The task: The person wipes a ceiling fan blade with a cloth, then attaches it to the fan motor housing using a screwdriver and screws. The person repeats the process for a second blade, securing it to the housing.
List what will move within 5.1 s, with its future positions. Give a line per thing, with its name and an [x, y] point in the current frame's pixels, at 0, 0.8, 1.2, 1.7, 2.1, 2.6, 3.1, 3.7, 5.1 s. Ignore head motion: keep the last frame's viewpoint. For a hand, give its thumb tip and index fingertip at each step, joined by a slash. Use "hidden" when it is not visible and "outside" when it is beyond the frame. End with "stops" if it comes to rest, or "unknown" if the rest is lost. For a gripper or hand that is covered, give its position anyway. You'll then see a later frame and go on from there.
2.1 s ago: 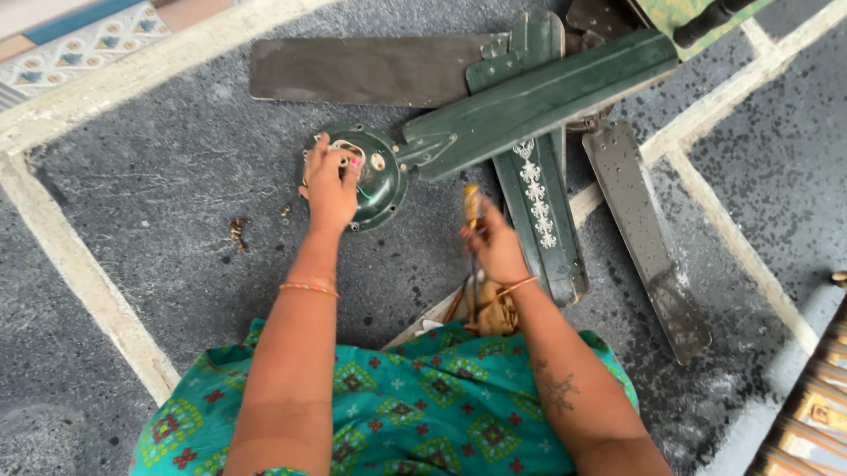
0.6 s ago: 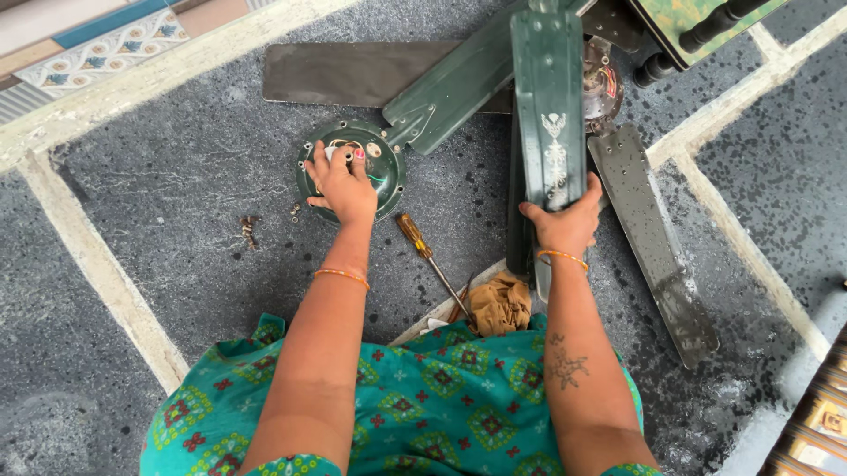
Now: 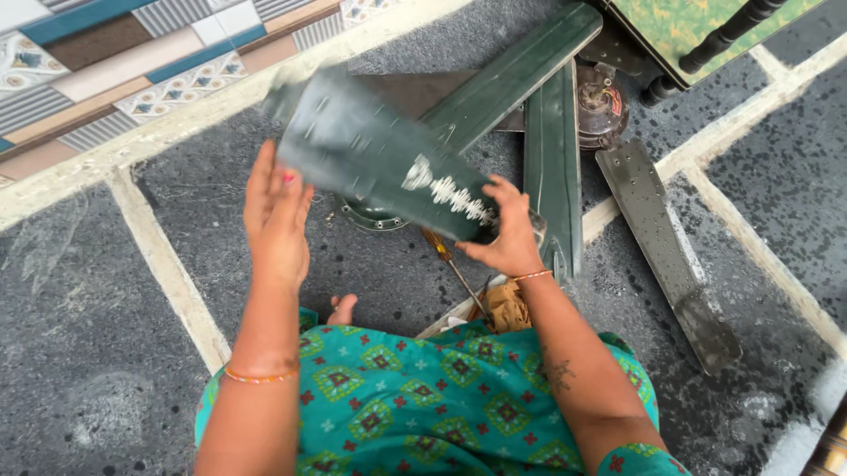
green fan blade with white ornament: [410, 175] [353, 205] [354, 212] [362, 205] [350, 201] [353, 192] [371, 199] [365, 208] [365, 205]
tan cloth: [507, 307] [497, 307] [482, 249] [257, 187] [322, 202] [403, 200] [472, 213] [489, 234] [365, 199]
left hand: [293, 183]/[273, 152] [265, 183]/[288, 179] [266, 169]/[292, 163] [254, 174]/[282, 176] [228, 182]/[255, 181] [222, 178]/[249, 182] [231, 180]/[258, 187] [240, 181]/[262, 180] [262, 187]/[289, 188]
right hand: [461, 246]/[486, 187] [501, 289]/[511, 277] [495, 238]/[513, 223] [273, 216]/[259, 162] [335, 227]/[322, 186] [405, 217]/[405, 190] [472, 212]/[482, 195] [488, 226]/[502, 233] [382, 207]/[372, 188]

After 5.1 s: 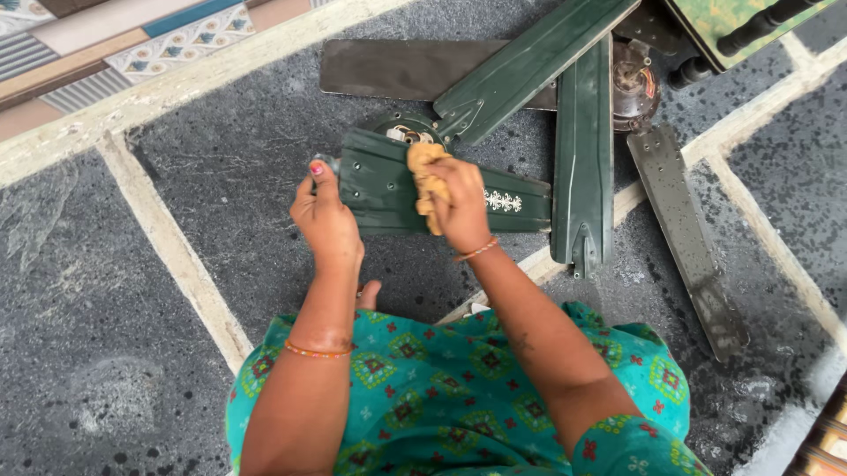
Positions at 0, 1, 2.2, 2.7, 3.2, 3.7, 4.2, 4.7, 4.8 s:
green fan blade with white ornament: [430, 189] [445, 193] [453, 174] [452, 176] [428, 197] [455, 207] [451, 181] stops
tan cloth: [427, 182] [419, 164] [499, 208] [552, 200] [470, 178] [415, 231] [378, 184] [448, 145] [465, 151]
left hand: [317, 165]/[340, 167] [339, 161]/[363, 161] [325, 151]/[350, 151] [342, 147]/[372, 149] [386, 172]/[392, 149] [350, 150]/[356, 112] [328, 152]/[339, 98] [373, 154]/[386, 107] [373, 154]/[387, 106]
right hand: [435, 192]/[429, 171] [421, 166]/[425, 144] [508, 209]/[508, 196] [564, 188]/[562, 177] [455, 186]/[466, 150] [405, 252]/[412, 223] [370, 164]/[368, 145] [450, 121]/[457, 110] [464, 118]/[470, 112]

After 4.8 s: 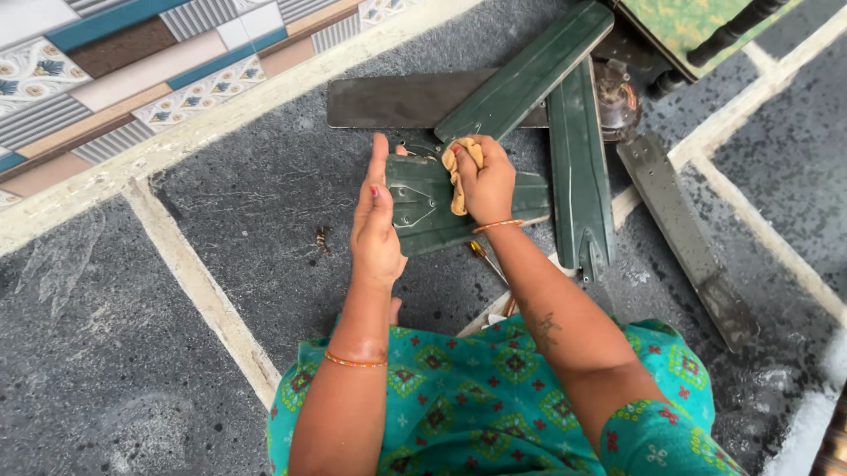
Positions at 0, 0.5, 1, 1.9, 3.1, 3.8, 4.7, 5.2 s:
green fan blade with white ornament: [447, 202] [458, 219] [403, 212] [428, 212] [420, 215] [435, 199] [401, 237] [493, 256]
tan cloth: [459, 172] [373, 185] [498, 212] [392, 245] [395, 198] [508, 209] [572, 297] [572, 297]
left hand: [372, 183]/[382, 138] [331, 194]/[340, 148] [289, 192]/[322, 158] [296, 191]/[325, 188] [298, 188]/[335, 194] [302, 189]/[341, 187] [235, 199]/[271, 189] [272, 206]/[316, 194]
right hand: [455, 142]/[460, 135] [366, 173]/[368, 152] [503, 197]/[505, 193] [398, 237]/[393, 220] [400, 189]/[397, 173] [514, 194]/[522, 194] [545, 267]/[581, 239] [568, 279]/[563, 262]

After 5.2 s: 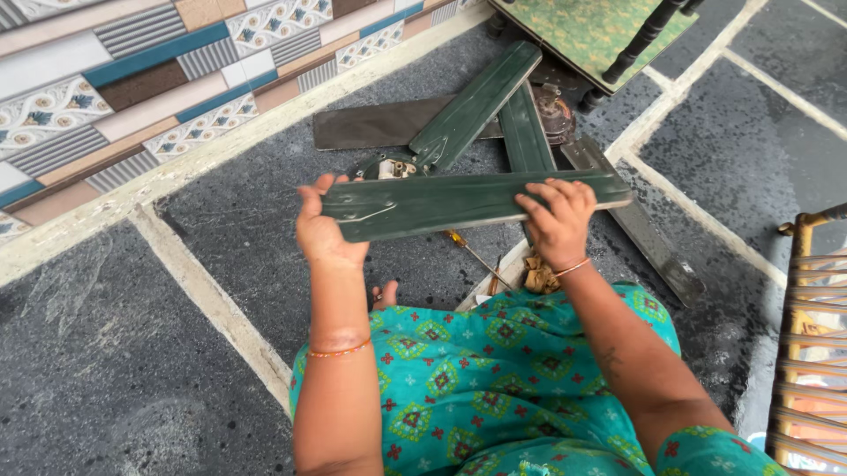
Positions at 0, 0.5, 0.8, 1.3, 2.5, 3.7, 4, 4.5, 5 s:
green fan blade with white ornament: [470, 201] [531, 165] [543, 158] [533, 167] [527, 177] [536, 224] [540, 223] [540, 224] [529, 236]
green fan motor housing with one blade: [393, 169] [393, 169] [393, 169] [406, 183] stops
left hand: [296, 187]/[328, 176] [363, 181]/[369, 189] [408, 199]/[369, 183] [405, 189]/[393, 155] [418, 197]/[385, 158] [427, 190]/[383, 167] [428, 187]/[377, 170] [419, 178]/[371, 169] [415, 177]/[371, 170]
right hand: [528, 213]/[521, 195] [581, 183]/[588, 183] [584, 182]/[591, 185] [565, 183]/[571, 187] [560, 187]/[567, 191] [550, 209]/[563, 221] [551, 208]/[567, 221] [550, 209]/[566, 221] [547, 225]/[556, 227]

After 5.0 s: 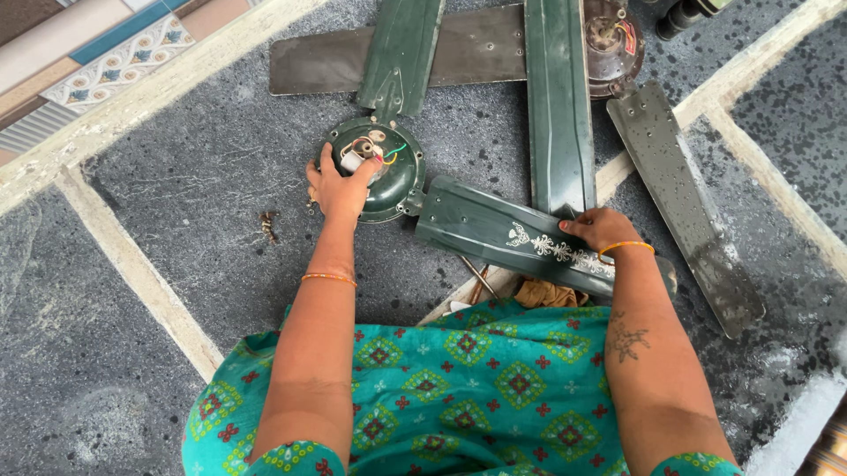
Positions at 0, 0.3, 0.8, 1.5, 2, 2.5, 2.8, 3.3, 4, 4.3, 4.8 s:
green fan blade with white ornament: [533, 241] [534, 238] [550, 230] stops
green fan motor housing with one blade: [372, 169] [372, 168] [388, 157] stops
left hand: [380, 162]/[329, 143] [380, 158]/[325, 145] [346, 194]/[307, 181] [144, 364]/[119, 305] [303, 265]/[295, 210] [191, 376]/[165, 351] [191, 368]/[166, 341] [193, 374]/[165, 351] [189, 379]/[156, 359] [190, 372]/[152, 351] [127, 314]/[71, 287]
right hand: [562, 228]/[577, 226] [546, 222]/[560, 216] [501, 273]/[507, 265] [521, 200]/[521, 199] [541, 135]/[545, 132] [485, 147]/[488, 148] [501, 195]/[510, 193] [412, 313]/[420, 301] [386, 323]/[398, 324] [421, 332]/[434, 327] [503, 284]/[526, 273]

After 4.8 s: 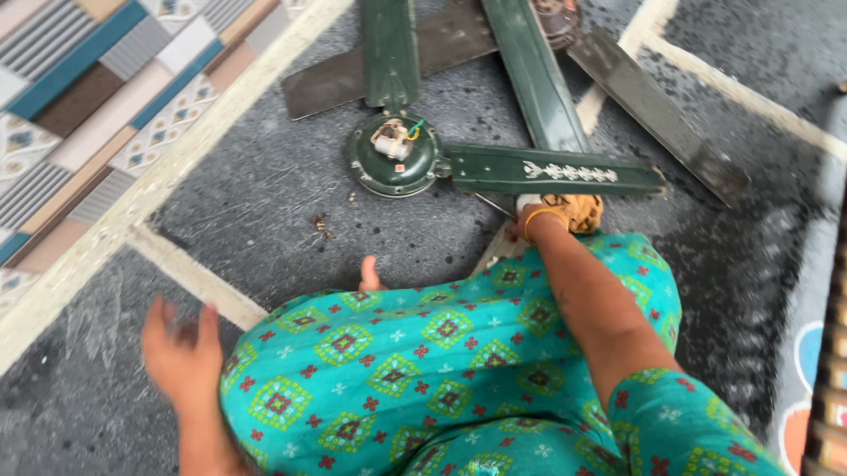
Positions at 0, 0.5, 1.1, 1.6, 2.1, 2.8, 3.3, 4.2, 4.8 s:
green fan blade with white ornament: [548, 171] [548, 171] [528, 167] [536, 168] [547, 181] [552, 192] [550, 192] [546, 166] [522, 180]
green fan motor housing with one blade: [396, 152] [396, 152] [388, 157] [392, 157] [408, 155] stops
yellow-handled screwdriver: [487, 201] [458, 211] [475, 215] stops
left hand: [213, 311]/[164, 301] [379, 174]/[367, 173] [370, 172]/[366, 176] [382, 172]/[358, 165] [404, 175]/[381, 172] [409, 177]/[384, 173] [410, 177]/[384, 174] [471, 175]/[456, 166] [456, 154]/[469, 172]
right hand: [509, 230]/[525, 218] [489, 249]/[496, 236] [496, 210]/[485, 145] [499, 209]/[484, 144] [513, 211]/[509, 146] [510, 221]/[508, 155] [505, 224]/[508, 156] [503, 196]/[529, 119] [502, 208]/[520, 150]

